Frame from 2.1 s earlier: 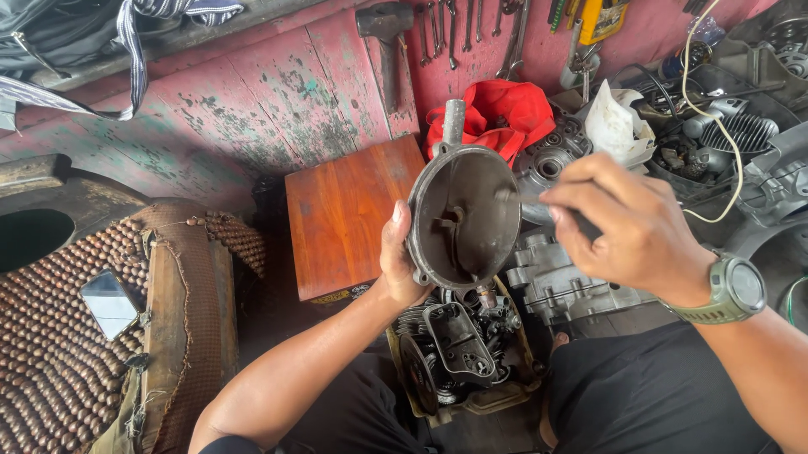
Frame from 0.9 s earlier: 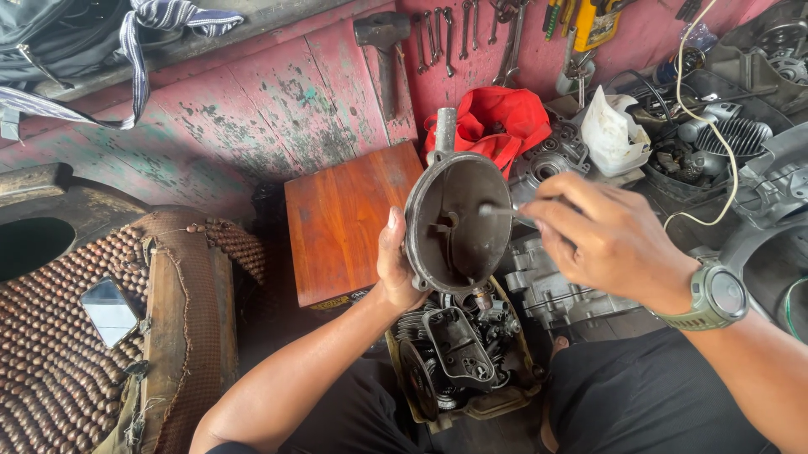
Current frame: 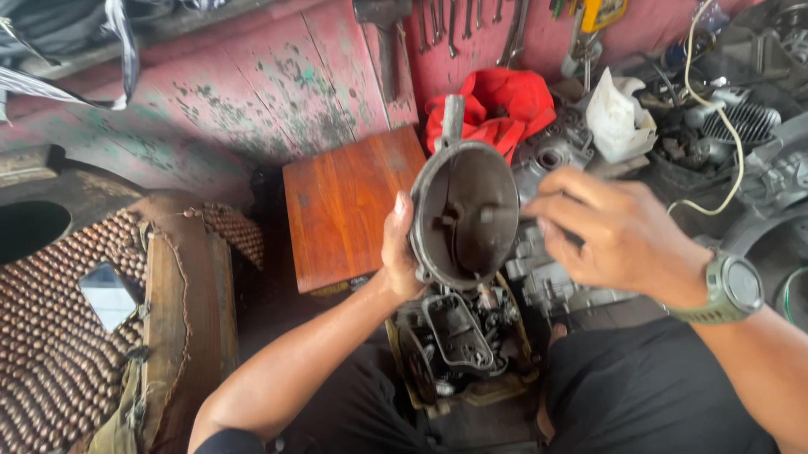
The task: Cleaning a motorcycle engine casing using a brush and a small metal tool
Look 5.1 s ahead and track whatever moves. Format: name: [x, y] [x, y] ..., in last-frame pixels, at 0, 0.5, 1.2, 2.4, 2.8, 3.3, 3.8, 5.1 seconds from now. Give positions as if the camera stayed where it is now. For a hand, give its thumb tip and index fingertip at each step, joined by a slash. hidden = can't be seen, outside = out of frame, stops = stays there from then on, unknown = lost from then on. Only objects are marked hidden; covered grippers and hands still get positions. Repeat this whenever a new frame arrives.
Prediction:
round gray metal engine cover: [465, 213] [462, 225] [461, 227] [459, 227] [462, 238] [458, 232] [461, 235] [469, 245]
small thin cleaning brush: [519, 216] [517, 215] [521, 212] [515, 227] [515, 220] [507, 239] [521, 220] [521, 236]
left hand: [400, 205]/[458, 177] [403, 210]/[456, 195] [400, 205]/[465, 185] [419, 212]/[489, 186] [432, 226]/[496, 197] [425, 216]/[496, 192] [423, 215]/[488, 183] [430, 235]/[465, 159]
right hand: [544, 224]/[531, 216] [546, 220]/[528, 214] [547, 221]/[543, 222] [533, 231]/[543, 232] [539, 226]/[537, 222] [528, 240]/[527, 236] [541, 226]/[540, 224] [539, 240]/[541, 236]

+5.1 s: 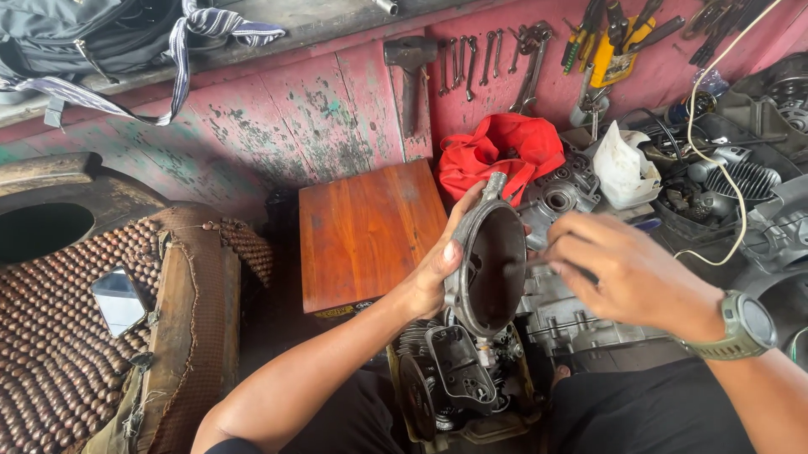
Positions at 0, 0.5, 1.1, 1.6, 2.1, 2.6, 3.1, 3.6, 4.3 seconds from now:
round gray metal engine cover: [487, 266] [478, 254] stops
small thin cleaning brush: [537, 261] [532, 255] [539, 239] [524, 268] [549, 227] [527, 257] [545, 230] [528, 256] [535, 245]
left hand: [454, 253]/[487, 184] [441, 224]/[478, 171] [441, 227]/[478, 174] [440, 235]/[475, 168] [432, 225]/[475, 170] [426, 223]/[475, 170] [430, 224]/[479, 172] stops
right hand: [554, 267]/[556, 263] [550, 265]/[551, 262] [559, 250]/[560, 249] [547, 268]/[554, 267] [569, 237]/[572, 241] [548, 258]/[558, 259] [559, 239]/[564, 239] [549, 255]/[555, 255] [555, 249]/[553, 243]

